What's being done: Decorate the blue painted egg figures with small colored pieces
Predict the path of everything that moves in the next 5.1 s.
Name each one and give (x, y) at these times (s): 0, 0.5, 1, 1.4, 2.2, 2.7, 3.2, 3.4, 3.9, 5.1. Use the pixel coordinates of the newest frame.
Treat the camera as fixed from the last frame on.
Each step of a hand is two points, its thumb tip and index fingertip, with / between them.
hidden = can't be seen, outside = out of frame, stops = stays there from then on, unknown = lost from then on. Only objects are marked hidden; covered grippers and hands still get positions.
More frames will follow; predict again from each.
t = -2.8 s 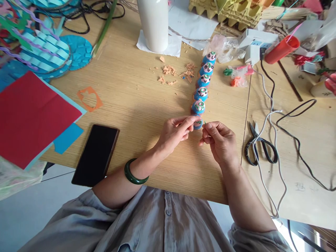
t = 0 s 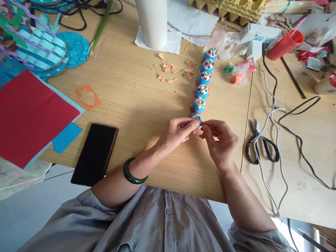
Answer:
left hand: (205, 121)/(201, 127) (205, 123)/(202, 127) (204, 119)/(199, 128) (203, 124)/(200, 125) (204, 124)/(200, 126) (204, 126)/(200, 127) (203, 121)/(199, 123) (202, 122)/(200, 122) (197, 117)/(198, 118) (193, 126)/(197, 112)
right hand: (202, 126)/(202, 125) (202, 127)/(200, 124) (202, 127)/(200, 127) (201, 125)/(202, 125) (200, 126)/(199, 123) (200, 128)/(197, 127) (202, 124)/(204, 124) (201, 125)/(201, 127) (200, 122)/(201, 127) (195, 123)/(198, 130)

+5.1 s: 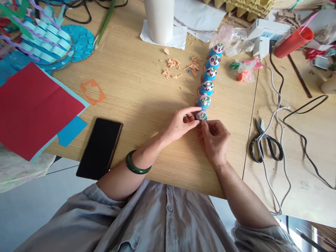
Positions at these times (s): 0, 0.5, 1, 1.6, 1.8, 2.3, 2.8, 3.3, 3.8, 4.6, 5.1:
green clay lump: hidden hidden (185, 118) (186, 119) (186, 120) (183, 116) (188, 118) (201, 118) hidden hidden hidden
left hand: (197, 122)/(202, 109) (198, 123)/(203, 110) (202, 119)/(202, 110) (202, 123)/(203, 111) (202, 123)/(203, 111) (204, 114)/(201, 108) (207, 121)/(204, 111) (199, 99)/(218, 102) (217, 125)/(223, 111) (214, 122)/(207, 128) (214, 121)/(202, 131)
right hand: (201, 120)/(203, 127) (204, 118)/(203, 127) (215, 112)/(209, 123) (226, 110)/(216, 116) (224, 110)/(214, 118) (224, 111)/(214, 117) (223, 112)/(213, 118) (215, 123)/(214, 114) (209, 127)/(209, 124) stops

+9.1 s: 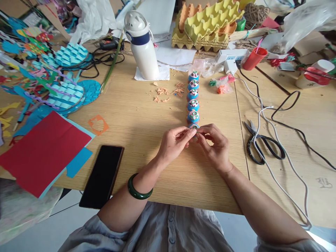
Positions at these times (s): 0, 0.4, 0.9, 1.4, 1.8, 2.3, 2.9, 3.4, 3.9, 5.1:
small green clay piece: (197, 131) (197, 131) (196, 131) (197, 132) (199, 131) (198, 131) (199, 131) (198, 130) (198, 130) (204, 127)
left hand: (199, 130)/(195, 137) (198, 130)/(195, 137) (198, 130)/(195, 136) (198, 131)/(195, 135) (193, 126)/(191, 130) (196, 130)/(195, 132) (198, 129)/(195, 137) (198, 127)/(195, 140) (199, 130)/(197, 135) (192, 126)/(193, 126)
right hand: (196, 135)/(194, 134) (196, 135)/(195, 134) (196, 134)/(195, 134) (195, 135)/(194, 133) (198, 134)/(197, 133) (198, 134)/(196, 131) (201, 132)/(196, 130) (200, 133)/(198, 134) (198, 133)/(197, 126) (203, 125)/(204, 129)

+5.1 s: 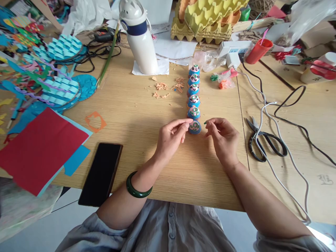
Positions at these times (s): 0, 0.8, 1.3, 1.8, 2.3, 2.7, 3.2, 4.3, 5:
small green clay piece: (205, 124) (202, 123) (201, 121) stops
green clay lump: hidden (184, 132) (184, 132) (184, 132) hidden hidden hidden (198, 127) (198, 127)
left hand: (192, 123)/(194, 123) (196, 134)/(197, 119) (194, 133)/(196, 120) (194, 133)/(197, 121) (183, 121)/(189, 111) (190, 123)/(187, 104) (199, 125)/(198, 129) (199, 125)/(195, 131) (200, 125)/(196, 132)
right hand: (205, 122)/(205, 126) (202, 120)/(203, 126) (201, 120)/(201, 125) (198, 120)/(201, 124) (213, 120)/(210, 120) (199, 130)/(198, 122) (199, 130)/(197, 127) stops

